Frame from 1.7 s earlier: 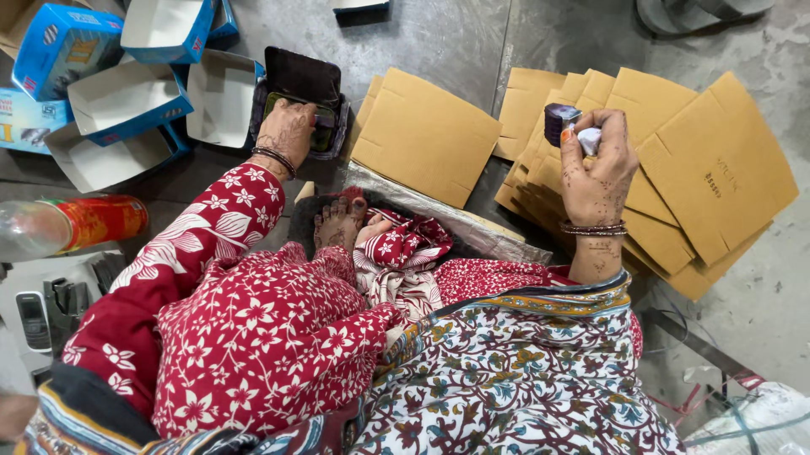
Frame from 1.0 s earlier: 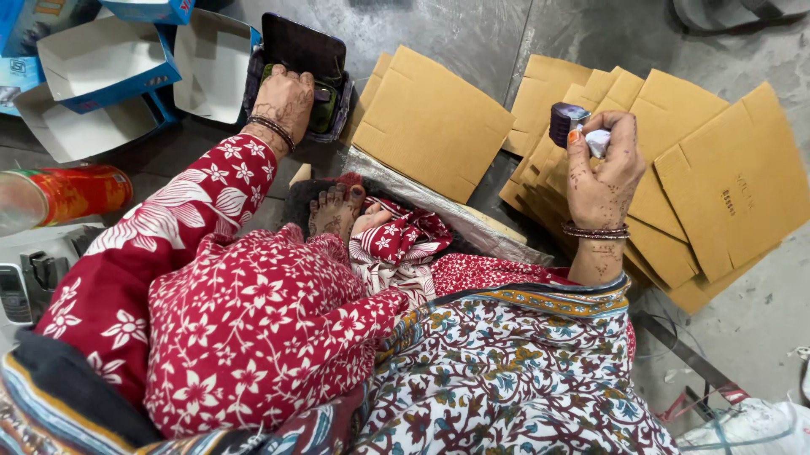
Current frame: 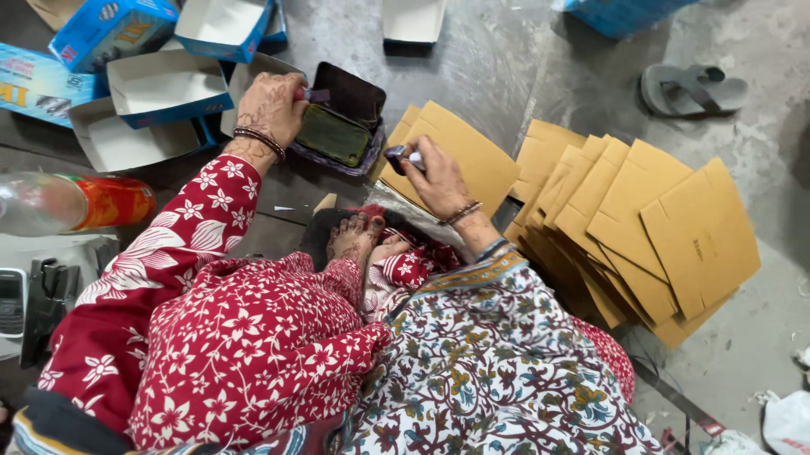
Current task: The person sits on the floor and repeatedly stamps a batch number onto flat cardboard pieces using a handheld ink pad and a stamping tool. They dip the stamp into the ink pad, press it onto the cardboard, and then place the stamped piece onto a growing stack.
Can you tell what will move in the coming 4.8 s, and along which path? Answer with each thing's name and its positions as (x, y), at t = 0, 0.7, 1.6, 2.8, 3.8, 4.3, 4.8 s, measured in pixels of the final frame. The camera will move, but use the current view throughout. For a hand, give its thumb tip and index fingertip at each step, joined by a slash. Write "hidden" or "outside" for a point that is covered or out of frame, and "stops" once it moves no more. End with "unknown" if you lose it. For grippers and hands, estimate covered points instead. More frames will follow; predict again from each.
pink-handled narrow rubber stamp: (310, 95) (301, 76) (380, 104) (427, 166) (388, 117) (482, 89) (427, 102)
white-handled number stamp: (404, 159) (332, 132) (433, 168) (474, 204) (471, 175) (610, 182) (573, 184)
flat tan cardboard piece: (456, 158) (456, 158) (456, 158) (456, 158) (445, 158) (570, 146) (664, 213)
left hand: (306, 104)/(304, 89) (301, 88)/(296, 70) (376, 113)/(376, 95) (416, 162)/(426, 153) (385, 108)/(372, 114) (468, 78)/(464, 86) (418, 92)/(406, 95)
right hand: (403, 162)/(412, 150) (318, 126)/(316, 110) (433, 165)/(433, 159) (472, 208)/(481, 197) (469, 171)/(479, 168) (608, 188)/(624, 192) (570, 189)/(584, 186)

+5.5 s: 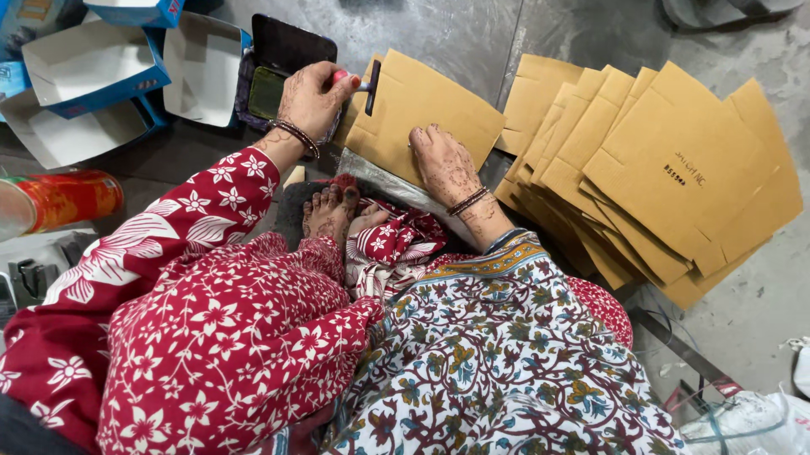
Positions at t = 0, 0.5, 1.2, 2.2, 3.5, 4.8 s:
pink-handled narrow rubber stamp: (358, 85) (370, 77) (418, 142) (374, 92) (447, 63) (367, 91)
white-handled number stamp: (414, 145) (434, 131) (465, 191) (463, 137) (718, 138) (444, 135)
flat tan cardboard piece: (424, 123) (424, 123) (424, 123) (432, 129) (779, 202) (745, 201)
left hand: (358, 79)/(340, 82) (374, 79)/(361, 66) (402, 148)/(412, 135) (377, 81)/(361, 79) (436, 45)/(439, 50) (373, 89)/(360, 77)
right hand: (418, 152)/(415, 141) (434, 138)/(438, 124) (468, 201)/(471, 187) (457, 127)/(469, 125) (718, 142)/(737, 149) (443, 142)/(449, 126)

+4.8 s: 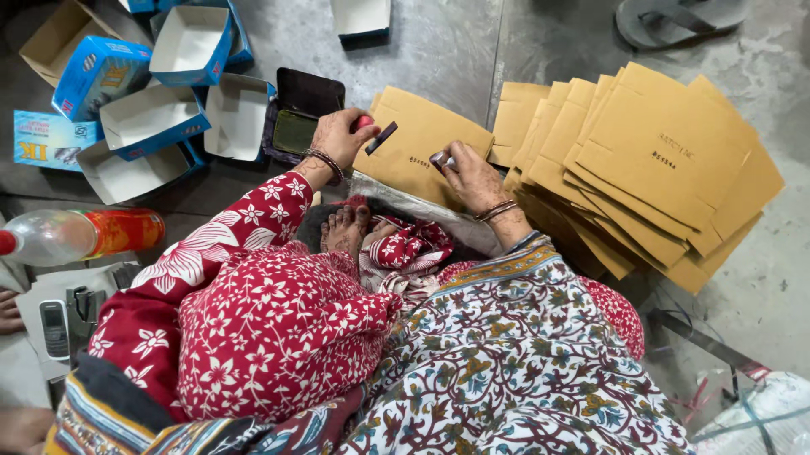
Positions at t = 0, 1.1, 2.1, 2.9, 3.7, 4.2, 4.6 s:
pink-handled narrow rubber stamp: (373, 131) (396, 122) (372, 139) (521, 103) (354, 127) (344, 121) (398, 141)
white-handled number stamp: (443, 161) (446, 199) (441, 170) (762, 166) (415, 171) (419, 167) (477, 179)
flat tan cardboard piece: (423, 147) (423, 147) (421, 153) (654, 146) (694, 182) stops
left hand: (378, 129)/(366, 121) (397, 131)/(389, 110) (374, 130)/(358, 133) (494, 87)/(496, 91) (355, 122)/(342, 124) (347, 115)/(334, 118) (398, 150)/(392, 134)
right hand: (442, 167)/(447, 153) (448, 204)/(452, 192) (439, 165)/(446, 160) (746, 159)/(779, 153) (420, 176)/(421, 171) (422, 182)/(415, 170) (477, 190)/(482, 177)

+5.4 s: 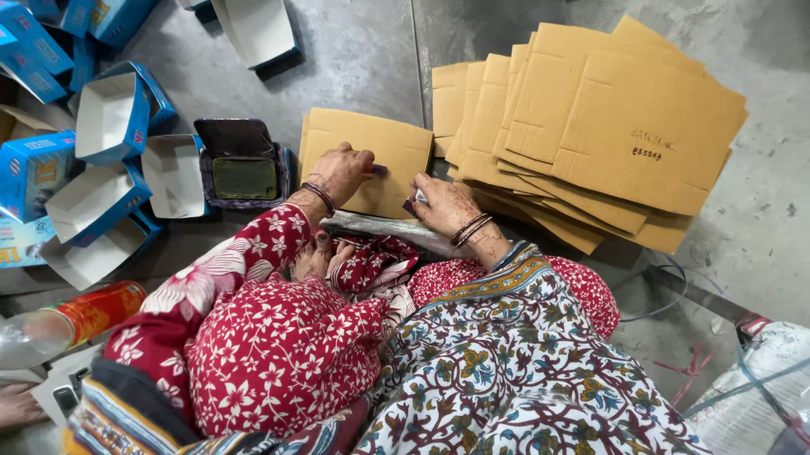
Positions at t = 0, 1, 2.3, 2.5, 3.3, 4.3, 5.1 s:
pink-handled narrow rubber stamp: (376, 169) (317, 145) (326, 149) (313, 156) (343, 148) (386, 176) (320, 150)
white-handled number stamp: (415, 200) (404, 164) (383, 176) (375, 174) (414, 166) (416, 206) (401, 182)
flat tan cardboard piece: (367, 162) (362, 158) (588, 118) stops
left hand: (372, 175)/(363, 166) (307, 138)/(306, 148) (321, 145)/(309, 153) (311, 154)/(301, 157) (347, 154)/(335, 148) (372, 187)/(381, 174) (320, 140)/(310, 151)
right hand: (415, 204)/(415, 186) (400, 160)/(407, 152) (388, 186)/(387, 169) (379, 180)/(378, 172) (415, 173)/(422, 156) (417, 214)/(420, 201) (394, 177)/(399, 168)

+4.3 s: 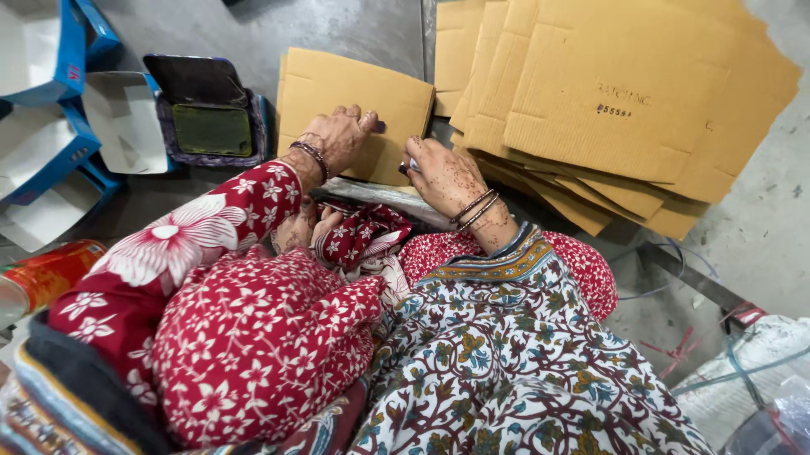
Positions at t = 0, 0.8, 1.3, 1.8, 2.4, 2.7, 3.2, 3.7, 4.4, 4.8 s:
pink-handled narrow rubber stamp: (376, 126) (301, 92) (293, 88) (321, 96) (320, 99) (325, 99) (304, 83) outside (321, 55) (373, 115)
white-handled number stamp: (409, 166) (393, 137) (388, 124) (404, 135) (404, 134) (402, 130) (373, 158) (372, 165) (385, 160) (393, 175)
flat tan cardboard piece: (356, 116) (354, 109) (378, 109) (384, 105) (383, 112) (384, 109) (368, 98) outside (629, 109) (629, 109)
left hand: (360, 140)/(371, 124) (300, 81)/(288, 92) (285, 77)/(287, 94) (325, 90)/(311, 94) (320, 93)/(313, 100) (322, 95)/(319, 101) (288, 77)/(298, 76) outside (320, 68)/(310, 52) (356, 121)/(364, 104)
right hand: (410, 174)/(414, 160) (386, 131)/(391, 120) (384, 117)/(392, 110) (396, 130)/(402, 121) (395, 130)/(404, 118) (393, 122)/(401, 113) (370, 159)/(378, 148) (369, 172)/(371, 155) (383, 163)/(385, 148) (391, 177)/(392, 163)

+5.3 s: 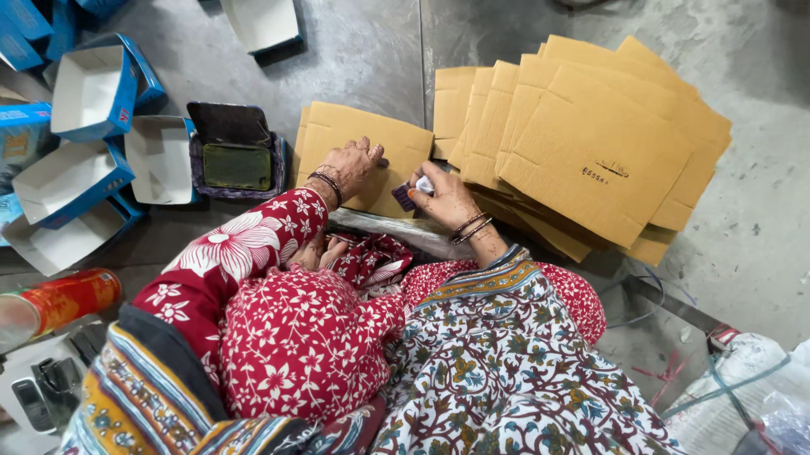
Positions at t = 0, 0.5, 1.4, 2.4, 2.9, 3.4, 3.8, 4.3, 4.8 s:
pink-handled narrow rubber stamp: (380, 162) (307, 138) (332, 148) (322, 144) (358, 81) (264, 131) (249, 150) (256, 155) (251, 158)
white-handled number stamp: (413, 191) (379, 165) (416, 159) (413, 158) (491, 120) (617, 113) (614, 112) (609, 110) (515, 124)
flat tan cardboard piece: (364, 158) (364, 158) (368, 152) (366, 150) (435, 95) (570, 116) stops
left hand: (366, 172)/(374, 152) (311, 134)/(297, 126) (335, 137)/(324, 147) (324, 130)/(312, 137) (340, 67)/(351, 73) (277, 134)/(266, 124) (240, 154)/(248, 146) (240, 160)/(247, 150) (249, 167)/(257, 154)
right hand: (411, 194)/(417, 181) (382, 172)/(385, 161) (410, 144)/(419, 142) (408, 143)/(417, 139) (494, 127)/(507, 119) (616, 116)/(632, 118) (612, 108)/(631, 114) (608, 105)/(626, 113) (514, 124)/(529, 122)

